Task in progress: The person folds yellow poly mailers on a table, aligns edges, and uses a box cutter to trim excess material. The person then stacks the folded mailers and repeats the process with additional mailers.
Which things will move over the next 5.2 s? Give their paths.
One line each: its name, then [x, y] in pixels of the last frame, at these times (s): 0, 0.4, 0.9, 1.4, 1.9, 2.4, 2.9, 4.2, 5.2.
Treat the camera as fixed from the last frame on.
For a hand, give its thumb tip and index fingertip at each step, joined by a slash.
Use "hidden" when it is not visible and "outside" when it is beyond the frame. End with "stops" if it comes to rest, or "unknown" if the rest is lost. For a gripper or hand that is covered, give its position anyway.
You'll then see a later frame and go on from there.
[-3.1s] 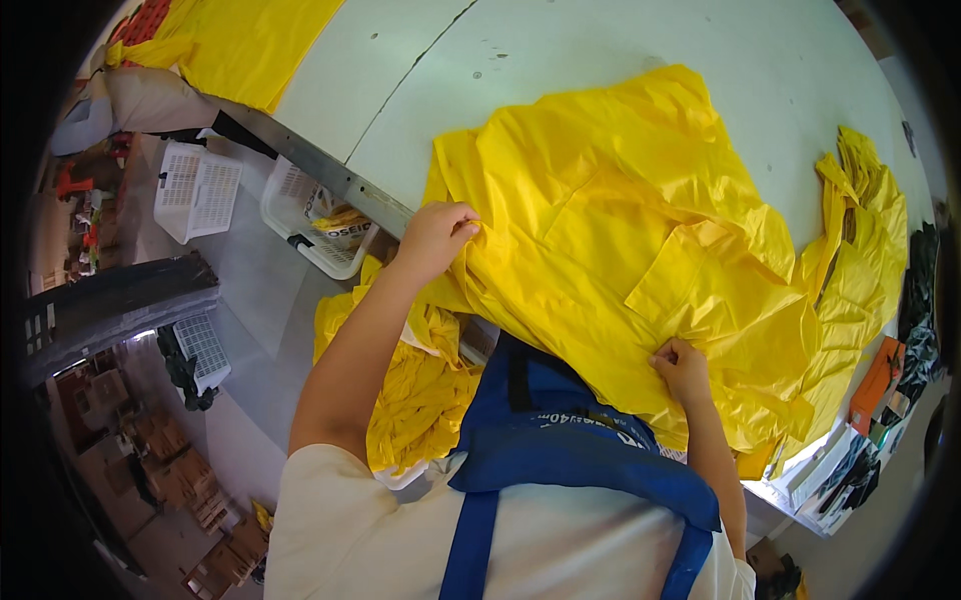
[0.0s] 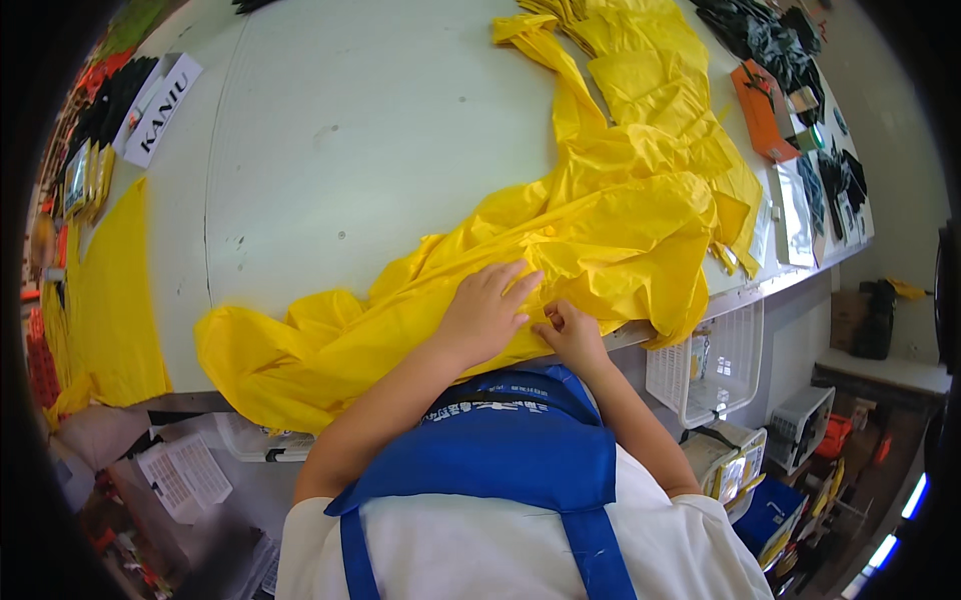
yellow plastic raincoat: [503, 270] [531, 281] [559, 292] [540, 282] [513, 283] [468, 318] [388, 282] hidden [404, 144]
left hand: [525, 319]/[537, 276] [515, 315]/[526, 297] [536, 281]/[550, 273] [530, 309]/[516, 252] [455, 351]/[461, 306] [253, 397]/[248, 383] [237, 371]/[236, 366] unknown
right hand: [542, 327]/[552, 320] [615, 320]/[616, 321] [610, 311]/[611, 307] [608, 290]/[606, 301] [574, 358]/[568, 342] [745, 310]/[734, 293] [759, 176]/[746, 172] unknown

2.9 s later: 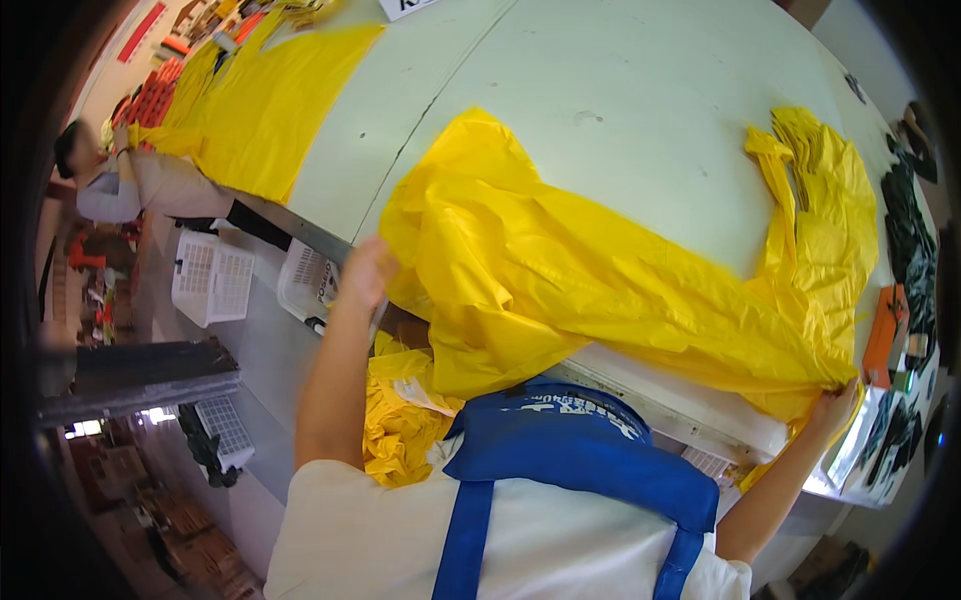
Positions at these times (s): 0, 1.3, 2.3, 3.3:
yellow plastic raincoat: [586, 270] outside [645, 174] [650, 141]

